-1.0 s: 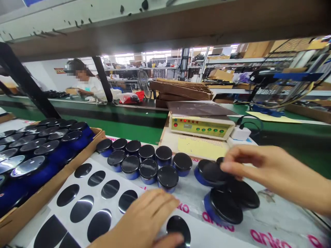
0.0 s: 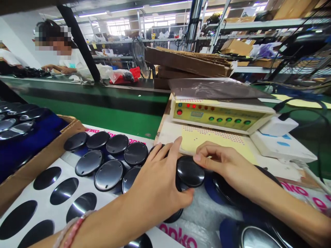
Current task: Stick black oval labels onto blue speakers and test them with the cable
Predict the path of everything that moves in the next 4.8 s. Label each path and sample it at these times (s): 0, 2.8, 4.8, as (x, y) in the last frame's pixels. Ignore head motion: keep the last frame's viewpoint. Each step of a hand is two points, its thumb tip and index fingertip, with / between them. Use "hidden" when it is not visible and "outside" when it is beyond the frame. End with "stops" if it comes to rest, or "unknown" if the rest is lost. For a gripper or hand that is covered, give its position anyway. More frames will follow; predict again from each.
blue speaker with black top: (173, 214) (188, 222) (189, 211)
black oval label: hidden (212, 220) (190, 208)
left hand: (189, 184)/(184, 139) outside/(189, 190) (195, 242)/(215, 221)
right hand: (193, 155)/(199, 164) (217, 198)/(223, 216) unknown

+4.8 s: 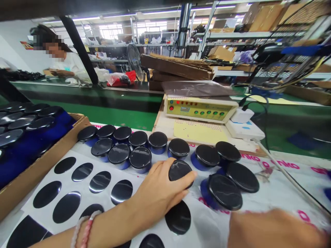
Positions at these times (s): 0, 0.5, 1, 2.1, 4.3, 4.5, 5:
blue speaker with black top: (180, 174) (191, 178) stops
blue speaker with black top: (140, 159) (140, 159) (140, 159) (140, 159) (140, 159) (140, 159) (156, 168)
black oval label: (180, 171) (193, 175) stops
black oval label: hidden hidden (225, 164) (159, 140) stops
black oval label: hidden hidden hidden hidden hidden (182, 163) (155, 163)
left hand: (183, 189)/(195, 173) (182, 235)/(185, 186) (162, 175)/(162, 145) (161, 151)/(153, 119) (137, 202)/(141, 196) (142, 174)/(137, 157) (159, 184)/(149, 148)

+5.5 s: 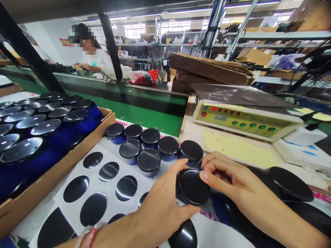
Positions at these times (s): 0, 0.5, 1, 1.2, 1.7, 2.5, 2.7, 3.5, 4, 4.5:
blue speaker with black top: hidden hidden hidden hidden (225, 175) (132, 98) (91, 87) stops
blue speaker with black top: (230, 214) (230, 214) (230, 214) (230, 214) (230, 214) (230, 214) (230, 214) (164, 112) (157, 109) hidden
blue speaker with black top: (191, 153) (191, 153) (191, 153) (191, 153) (191, 153) (191, 153) (191, 153) (141, 109) (136, 102) hidden
blue speaker with black top: (191, 188) (191, 189) (192, 188) (192, 187) (196, 195) (109, 93) (105, 91) stops
blue speaker with black top: (259, 184) (259, 184) (259, 184) (259, 184) (259, 184) (259, 184) (259, 184) (248, 202) (241, 213) (163, 107)
blue speaker with black top: (290, 185) (290, 185) (290, 185) (290, 185) (290, 185) (290, 185) (290, 185) (290, 185) (284, 182) (246, 145)
blue speaker with black top: (312, 218) (312, 218) (312, 218) (312, 218) (312, 218) (312, 218) (312, 218) (312, 218) (312, 218) (275, 172)
black oval label: hidden hidden hidden hidden (219, 164) (137, 105) (131, 104) (111, 99) (111, 99) hidden
black oval label: (244, 208) (244, 208) (244, 208) (244, 208) (244, 208) (244, 208) (244, 208) (164, 109) (157, 105) hidden
black oval label: (191, 150) (191, 150) (191, 150) (191, 150) (191, 150) (191, 150) (191, 150) (142, 106) (136, 99) hidden
black oval label: (194, 187) (193, 187) (193, 186) (194, 185) (200, 196) hidden hidden hidden (104, 88) hidden
left hand: (195, 206)/(187, 160) (198, 207)/(189, 163) (199, 205)/(189, 162) (198, 204)/(190, 163) (194, 205)/(201, 169) (134, 93)/(134, 88) (162, 100)/(164, 92) (147, 111)/(148, 107) (246, 246)/(259, 194) (158, 109)/(173, 99)
right hand: (201, 169)/(209, 181) (200, 172)/(208, 184) (201, 171)/(208, 182) (203, 172)/(207, 182) (220, 179)/(223, 153) (134, 104)/(139, 102) (176, 114)/(165, 108) (159, 115)/(160, 110) (279, 181)/(275, 156) (239, 149)/(233, 124)

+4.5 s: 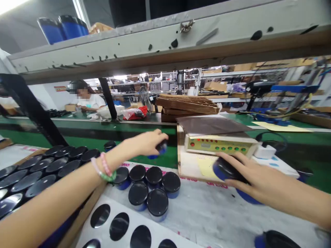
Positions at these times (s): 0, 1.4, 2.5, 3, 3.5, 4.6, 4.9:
white sheet of black oval labels: (132, 231) (132, 231) (132, 231) (132, 231) outside outside outside
blue speaker with black top: (159, 147) (140, 151) hidden hidden hidden hidden hidden
blue speaker with black top: (228, 171) (151, 154) hidden hidden hidden hidden hidden
blue speaker with black top: (249, 193) (162, 155) hidden hidden hidden hidden hidden
blue speaker with black top: (277, 241) (264, 234) hidden hidden hidden hidden hidden
blue speaker with black top: (171, 185) (171, 185) (171, 185) (171, 185) (171, 185) (202, 213) (202, 213)
left hand: (157, 152)/(166, 141) (159, 147)/(161, 142) outside outside outside/(168, 224) (207, 223)/(188, 182) (208, 221)/(190, 182)
right hand: (224, 176)/(214, 154) (277, 247)/(243, 214) outside unknown

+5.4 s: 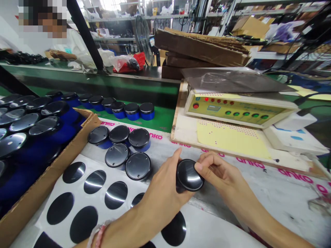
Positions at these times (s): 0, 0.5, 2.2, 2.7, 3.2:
white sheet of black oval labels: (106, 208) (106, 208) (131, 210) (131, 219) (131, 219)
blue speaker with black top: (138, 167) (138, 167) (138, 167) (140, 165) outside
left hand: (193, 187)/(181, 150) (193, 186)/(182, 149) outside (157, 182)/(143, 163) outside

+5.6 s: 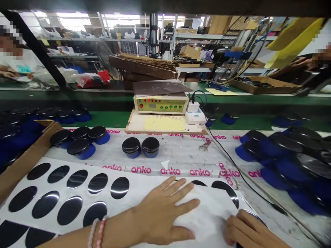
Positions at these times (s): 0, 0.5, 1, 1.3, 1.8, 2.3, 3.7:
blue speaker with black top: (81, 148) (81, 148) (88, 148) (96, 150) (89, 152) (84, 153) (90, 157)
black oval label: hidden hidden (127, 138) (88, 120) (99, 129) (92, 139) (92, 155)
left hand: (189, 220)/(195, 188) (188, 228)/(192, 194) (94, 151)/(83, 136) (95, 161)/(108, 158) (98, 153)/(94, 143) (76, 146)/(80, 154) (100, 169)/(98, 150)

